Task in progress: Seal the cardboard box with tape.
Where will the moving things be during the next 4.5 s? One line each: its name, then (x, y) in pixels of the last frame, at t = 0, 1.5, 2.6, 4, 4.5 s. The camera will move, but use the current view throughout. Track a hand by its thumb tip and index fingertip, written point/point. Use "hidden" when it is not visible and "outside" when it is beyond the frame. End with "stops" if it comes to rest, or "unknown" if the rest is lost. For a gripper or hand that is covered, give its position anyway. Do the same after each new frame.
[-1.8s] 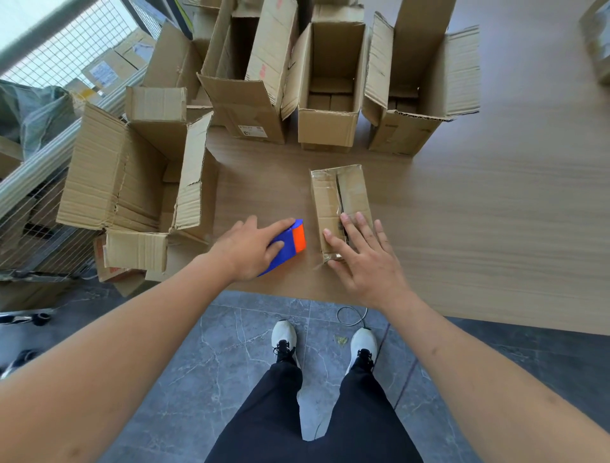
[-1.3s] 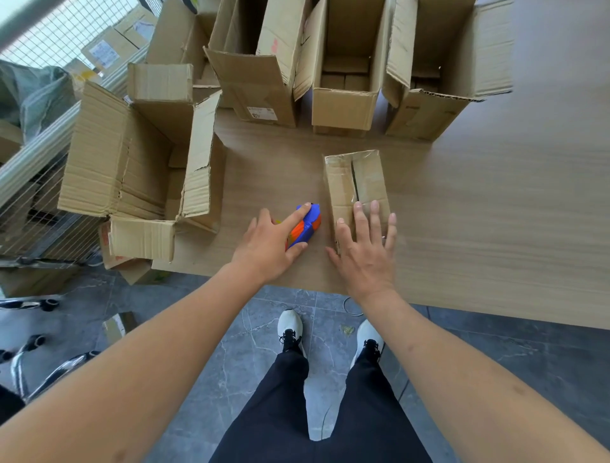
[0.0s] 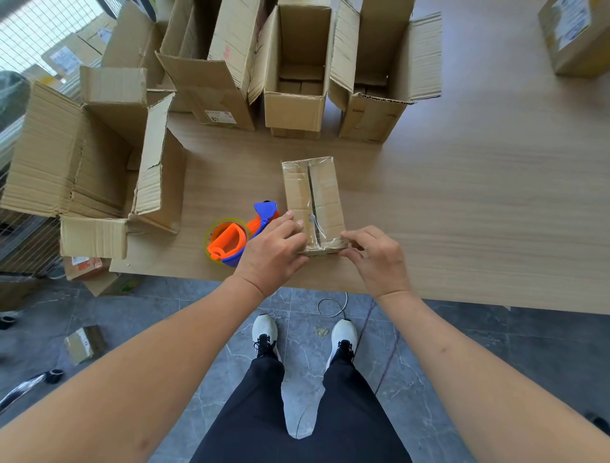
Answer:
small plain cardboard box: (314, 205) (340, 222) (344, 209) (338, 211) (339, 215)
left hand: (303, 258)/(298, 248) (311, 240)/(329, 220) (328, 255)/(335, 218) (306, 262)/(319, 214) (315, 270)/(320, 244)
right hand: (343, 253)/(345, 235) (387, 233)/(376, 205) (360, 217)/(363, 184) (349, 267)/(350, 249) (324, 250)/(347, 238)

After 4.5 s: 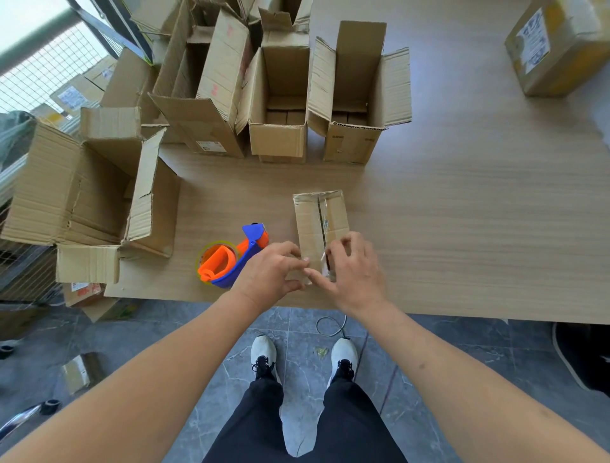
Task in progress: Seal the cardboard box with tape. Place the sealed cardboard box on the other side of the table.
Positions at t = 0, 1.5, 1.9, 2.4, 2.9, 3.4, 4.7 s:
small plain cardboard box: (322, 234) (355, 146) (546, 82) outside outside outside outside
left hand: (301, 288)/(306, 263) (280, 149)/(286, 103) (415, 72)/(414, 16) outside outside outside outside/(603, 39)
right hand: (307, 269)/(331, 256) (308, 181)/(359, 125) (481, 127)/(560, 50) outside outside outside outside

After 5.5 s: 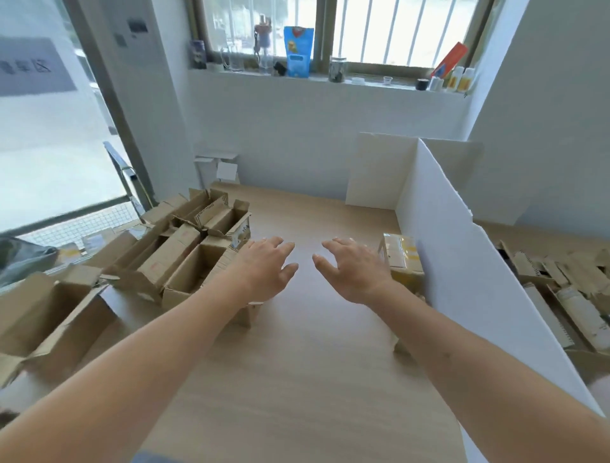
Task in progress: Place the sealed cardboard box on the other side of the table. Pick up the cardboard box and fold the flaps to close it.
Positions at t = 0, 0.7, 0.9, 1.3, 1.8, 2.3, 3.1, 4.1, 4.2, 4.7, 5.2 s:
medium cardboard box with barcode strips: (48, 325) (48, 325) (48, 325) (48, 325) (48, 325) (47, 329) (30, 340) (56, 327) (70, 328) (166, 353) (202, 375)
left hand: (296, 262)/(291, 244) (106, 320)/(103, 292) (31, 338)/(35, 311) outside (0, 320)/(11, 308) outside/(23, 307) (7, 318)/outside (14, 300)/(18, 304) (29, 300)/(35, 304) (120, 331)/(126, 329) (154, 358)/(160, 352)
right hand: (316, 254)/(326, 245) (122, 305)/(149, 293) (39, 320)/(72, 306) outside/(14, 329) (20, 320)/(45, 310) (35, 340)/(55, 319) (62, 344)/(62, 311) (76, 329)/(97, 303) (91, 330)/(112, 305) (189, 351)/(206, 326) (223, 385)/(258, 362)

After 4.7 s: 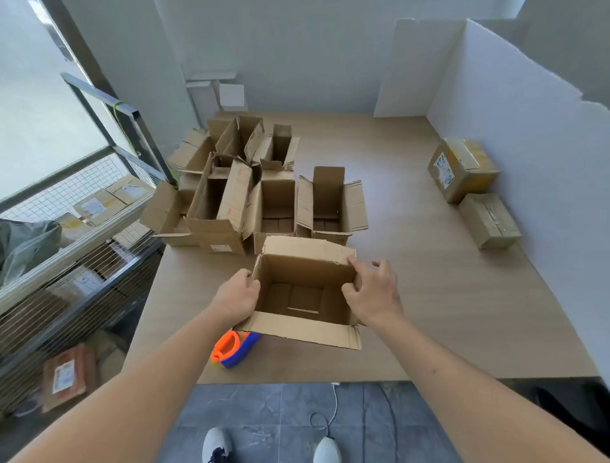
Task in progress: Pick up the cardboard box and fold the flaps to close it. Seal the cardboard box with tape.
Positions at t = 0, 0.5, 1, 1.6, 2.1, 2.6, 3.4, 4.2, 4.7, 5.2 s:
blue and orange tape dispenser: (234, 346) (234, 346) (234, 346) (234, 346) (234, 346) (234, 346) (234, 346) (245, 328) (233, 308) (270, 293)
medium cardboard box with barcode strips: (305, 291) (336, 303) (329, 298) (332, 299) (334, 297) (331, 297) (334, 302) (327, 299) (314, 297) (292, 307)
left hand: (256, 279)/(253, 277) (292, 298)/(288, 292) (296, 301)/(274, 285) (319, 340)/(305, 303) (323, 312)/(298, 254) (323, 315)/(295, 243) (323, 311)/(323, 285) (253, 334)/(235, 313) (239, 322)/(221, 286) (254, 308)/(287, 275)
right hand: (349, 281)/(352, 255) (372, 307)/(394, 280) (375, 295)/(386, 256) (366, 293)/(374, 267) (356, 279)/(366, 263) (353, 295)/(372, 275) (353, 306)/(371, 264) (353, 308)/(338, 276) (338, 302)/(325, 274) (325, 306)/(313, 281)

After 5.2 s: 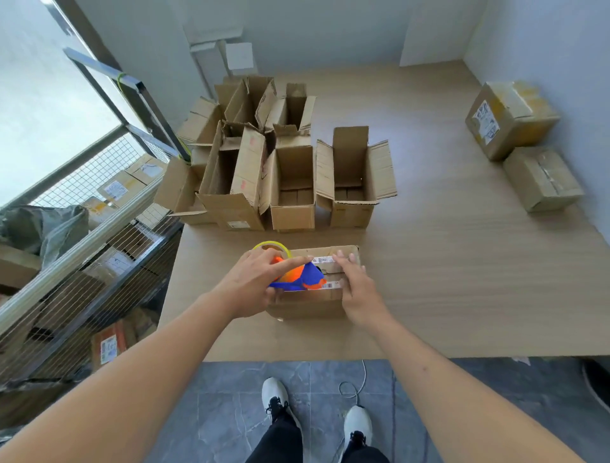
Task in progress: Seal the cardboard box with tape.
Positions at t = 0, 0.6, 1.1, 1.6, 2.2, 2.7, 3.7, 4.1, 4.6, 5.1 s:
blue and orange tape dispenser: (290, 271) (300, 273) (299, 274) (294, 271) (299, 268) (297, 268) (212, 281) (210, 288) (208, 289) (220, 292)
medium cardboard box with barcode strips: (315, 284) (318, 282) (318, 282) (318, 282) (318, 282) (319, 279) (301, 276) (290, 270) (292, 273) (295, 274)
left hand: (274, 286)/(307, 251) (279, 289)/(314, 257) (303, 287)/(313, 256) (288, 281)/(305, 250) (291, 279)/(310, 248) (296, 281)/(312, 252) (228, 277)/(246, 268) (232, 287)/(248, 274) (233, 285)/(246, 276) (239, 285)/(255, 279)
right hand: (350, 283)/(337, 256) (332, 275)/(327, 262) (327, 266)/(326, 268) (369, 268)/(369, 274) (378, 270)/(375, 274) (355, 252)/(362, 235) (340, 259)/(354, 237) (258, 277)/(298, 250) (264, 278)/(297, 251) (267, 276)/(297, 251)

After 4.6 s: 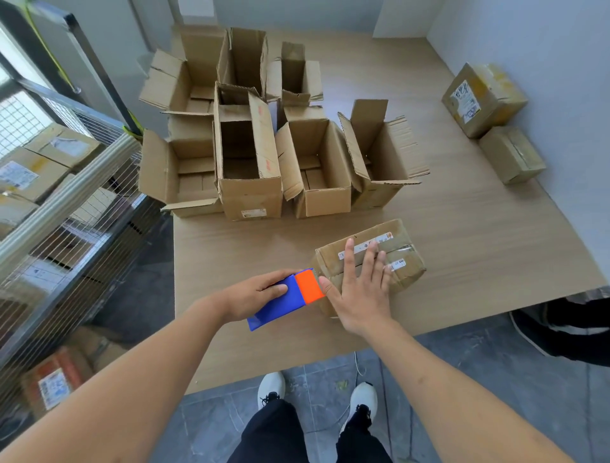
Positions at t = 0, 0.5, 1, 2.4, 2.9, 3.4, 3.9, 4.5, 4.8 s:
blue and orange tape dispenser: (284, 299) (289, 299) (268, 296) (364, 312) (377, 322) (392, 338) (375, 346) (332, 343) (320, 337)
left hand: (285, 287)/(302, 274) (289, 285)/(302, 276) (271, 285)/(283, 265) (347, 328)/(384, 281) (365, 313)/(395, 276) (396, 318)/(417, 287) (390, 337)/(402, 294) (345, 331)/(358, 296) (334, 327)/(347, 293)
right hand: (324, 274)/(354, 240) (327, 272)/(353, 239) (323, 278)/(354, 239) (381, 285)/(376, 287) (400, 281)/(403, 286) (411, 292)/(411, 296) (425, 290)/(426, 295) (424, 295)/(428, 300) (415, 292)/(415, 293)

